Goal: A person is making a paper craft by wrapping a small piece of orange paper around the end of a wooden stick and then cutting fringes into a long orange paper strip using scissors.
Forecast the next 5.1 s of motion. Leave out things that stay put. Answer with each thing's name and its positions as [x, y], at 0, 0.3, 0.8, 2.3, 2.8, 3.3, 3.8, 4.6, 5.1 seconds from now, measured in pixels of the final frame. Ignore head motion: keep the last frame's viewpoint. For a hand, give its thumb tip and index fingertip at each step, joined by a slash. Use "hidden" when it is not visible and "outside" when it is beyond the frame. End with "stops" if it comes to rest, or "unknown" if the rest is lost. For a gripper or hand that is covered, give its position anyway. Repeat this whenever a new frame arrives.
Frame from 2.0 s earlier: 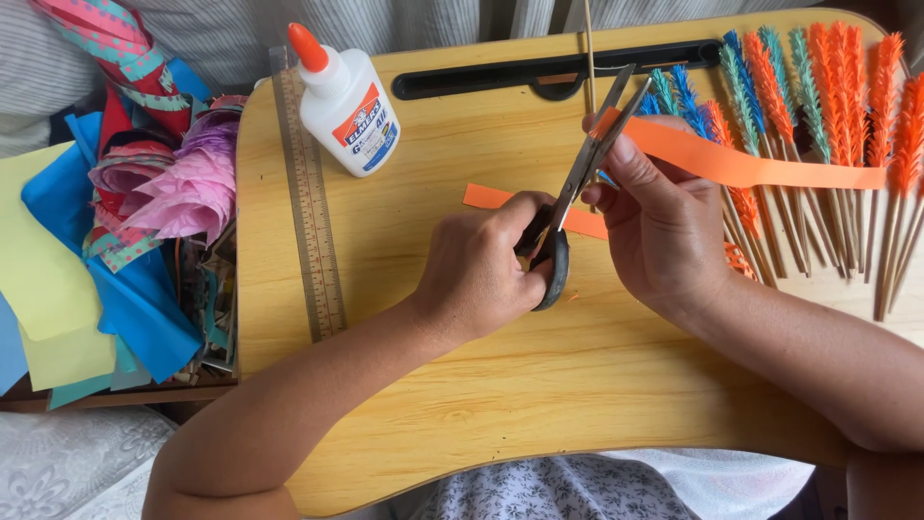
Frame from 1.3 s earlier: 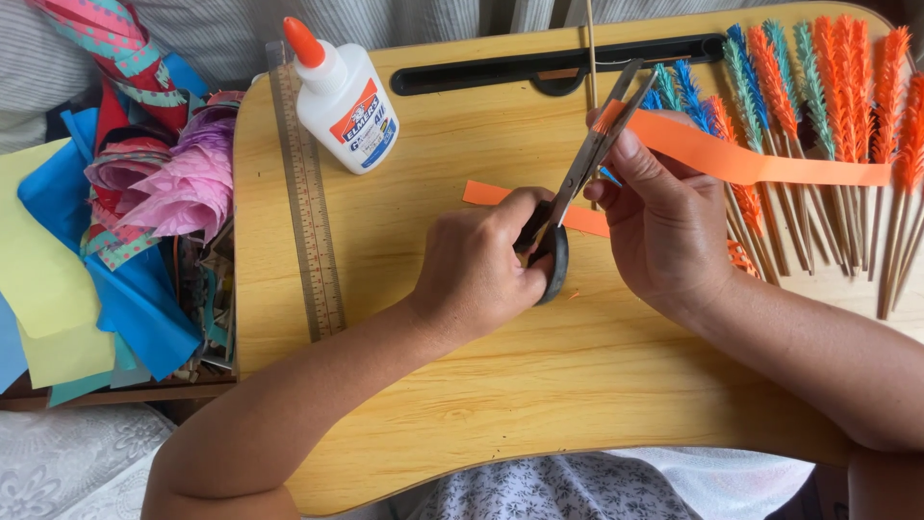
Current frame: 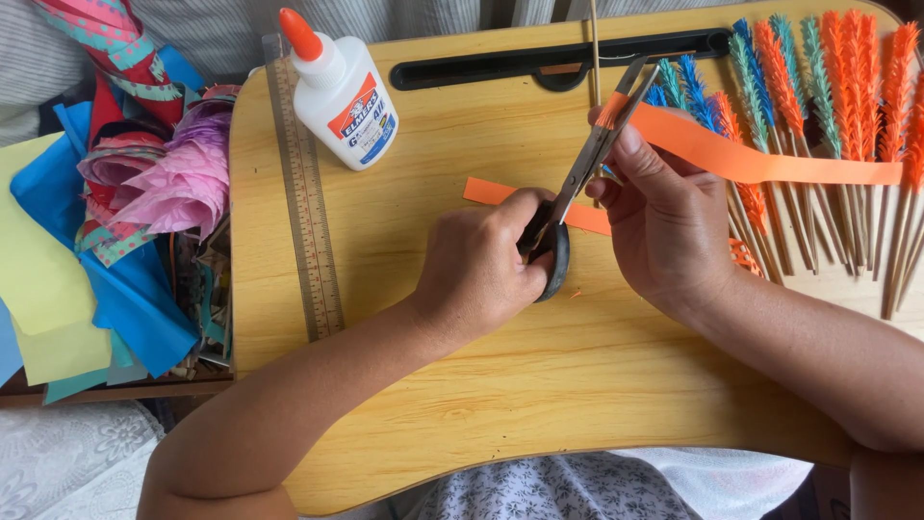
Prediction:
long orange paper strip: [735, 163] [737, 162] [747, 143] [741, 151] [742, 155] [739, 156] [737, 154] [738, 148] [743, 142]
left hand: [547, 242]/[555, 214] [553, 250]/[564, 214] [549, 242]/[556, 209] [550, 247]/[542, 225] [557, 246]/[555, 213] [560, 249]/[554, 218] [566, 252]/[555, 228] [560, 246]/[552, 221] [557, 243]/[551, 220]
right hand: [620, 131]/[620, 119] [620, 136]/[619, 126] [627, 133]/[677, 72] [621, 136]/[657, 102] [621, 139]/[656, 104] [618, 142]/[653, 104] [619, 138]/[652, 102] [618, 138]/[647, 100] [620, 143]/[633, 100]

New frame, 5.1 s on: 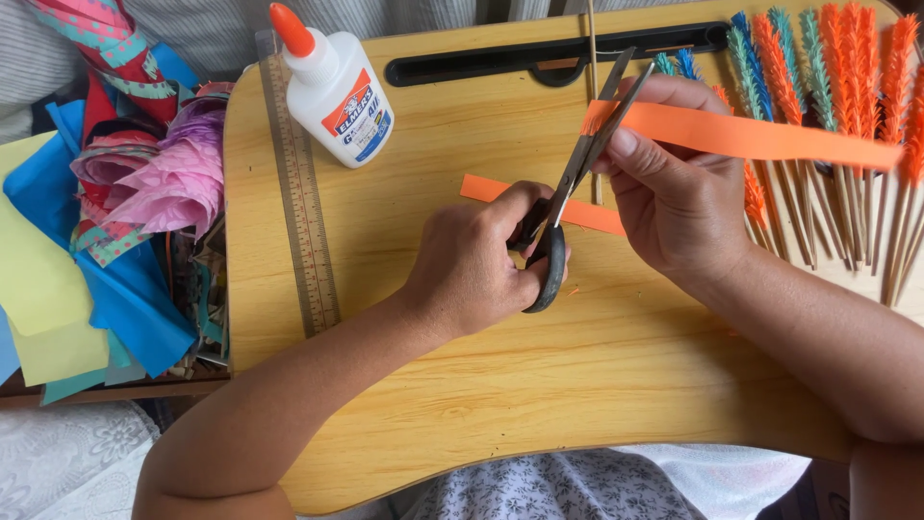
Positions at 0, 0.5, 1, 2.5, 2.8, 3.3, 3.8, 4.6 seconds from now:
long orange paper strip: [741, 137] [745, 140] [761, 125] [742, 155] stops
left hand: [555, 241]/[548, 217] [554, 243]/[549, 219] [558, 238]/[527, 216] [569, 253]/[554, 222] [569, 255]/[555, 224] [562, 244]/[550, 222] [551, 241]/[546, 225] [555, 242]/[553, 219]
right hand: [617, 139]/[630, 95] [623, 128]/[649, 88] [650, 101]/[669, 64] [625, 131]/[653, 93] stops

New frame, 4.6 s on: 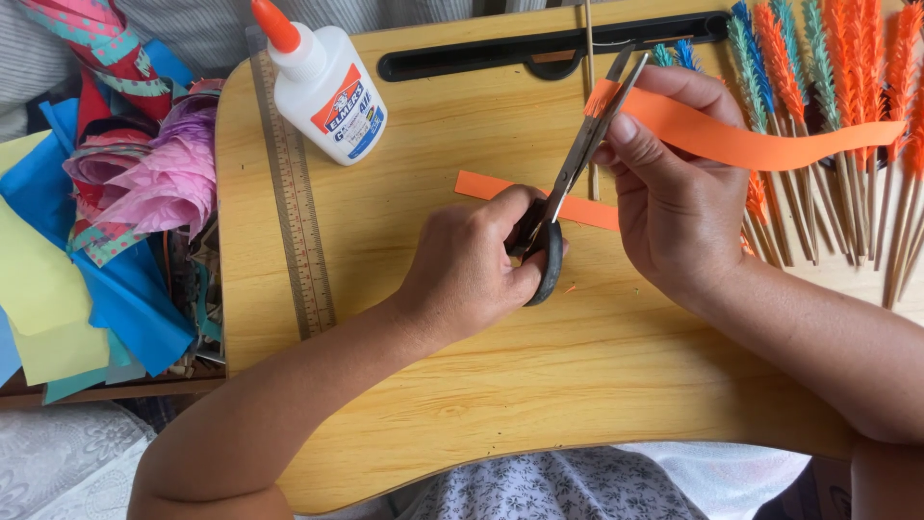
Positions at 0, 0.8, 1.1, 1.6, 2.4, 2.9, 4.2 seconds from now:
left hand: [550, 238]/[547, 215] [557, 254]/[545, 234] [542, 245]/[542, 217] [552, 254]/[551, 220] [540, 247]/[538, 224] stops

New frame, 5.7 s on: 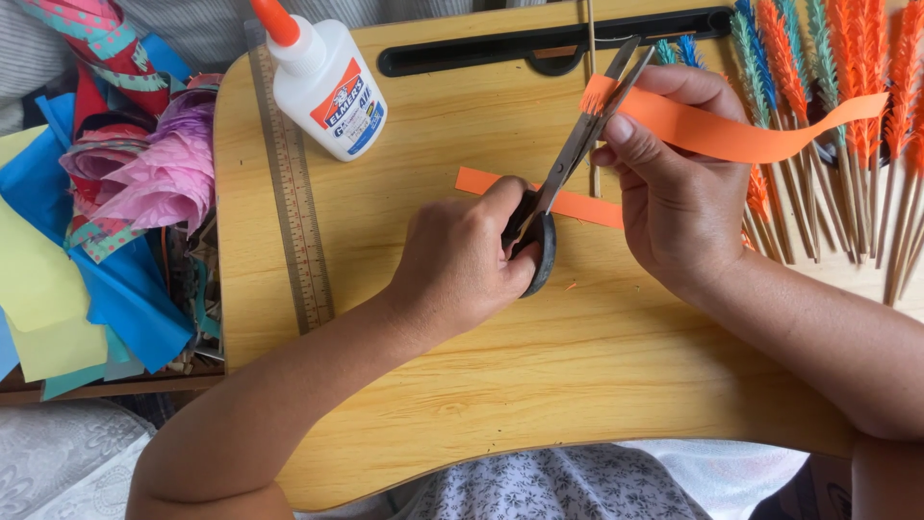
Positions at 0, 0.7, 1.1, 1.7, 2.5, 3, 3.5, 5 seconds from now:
left hand: [533, 239]/[531, 213] [534, 235]/[530, 218] [534, 235]/[529, 213] [535, 237]/[531, 219] [534, 244]/[528, 226] [532, 241]/[515, 233] [531, 240]/[528, 214] [535, 242]/[514, 231]

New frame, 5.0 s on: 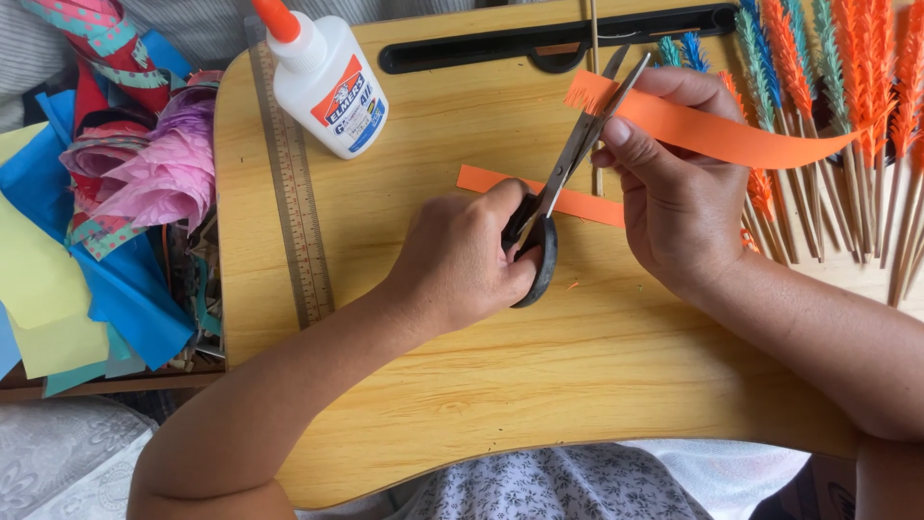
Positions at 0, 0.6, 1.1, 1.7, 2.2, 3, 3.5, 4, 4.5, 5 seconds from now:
black-handled scissors: [554, 185] [555, 185] [554, 184] [555, 186] [554, 184] [553, 183] [545, 168] [540, 174] [544, 179] [550, 182]
long orange paper strip: [725, 140] [724, 140] [722, 141] [722, 140] [723, 140] [720, 140] [711, 125] [721, 91] [725, 176] [706, 239]
left hand: [537, 241]/[515, 231] [534, 244]/[512, 237] [534, 242]/[518, 230] [533, 245]/[514, 236] [534, 239]/[515, 232] [533, 241]/[515, 232] [541, 234]/[520, 232] [523, 230]/[504, 225] [520, 231]/[506, 224] [514, 243]/[510, 222]
right hand: [616, 127]/[648, 88] [615, 127]/[647, 88] [615, 127]/[648, 87] [614, 126]/[647, 88] [614, 126]/[648, 87] [611, 127]/[646, 90] [596, 140]/[629, 64] [832, 15]/[637, 59] [646, 134]/[624, 95] [622, 126]/[631, 117]

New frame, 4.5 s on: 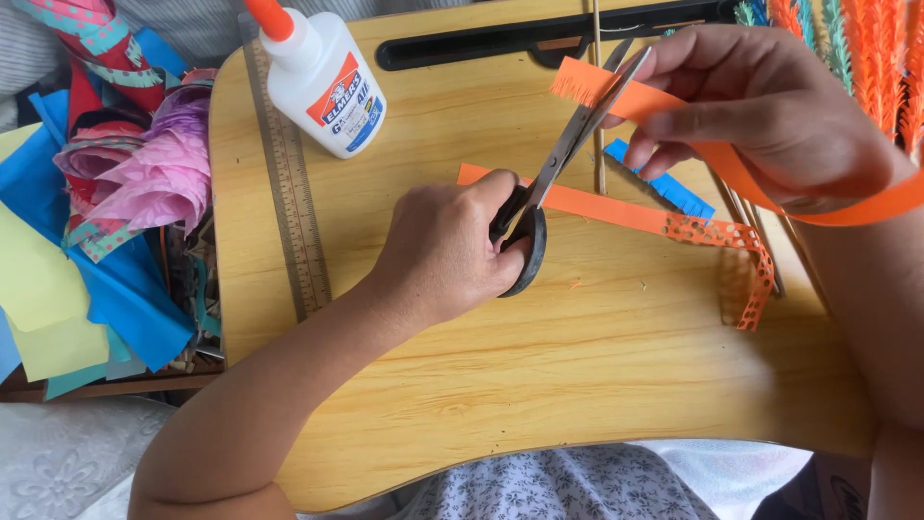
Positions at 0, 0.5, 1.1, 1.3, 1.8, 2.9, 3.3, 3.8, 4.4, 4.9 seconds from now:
long orange paper strip: [733, 170] [714, 236] [713, 236] [711, 236] [705, 233] [686, 230] stops
right hand: [652, 127]/[630, 88] [627, 120]/[637, 110] [623, 117]/[638, 112] [622, 118]/[636, 114] [623, 119]/[634, 115] stops

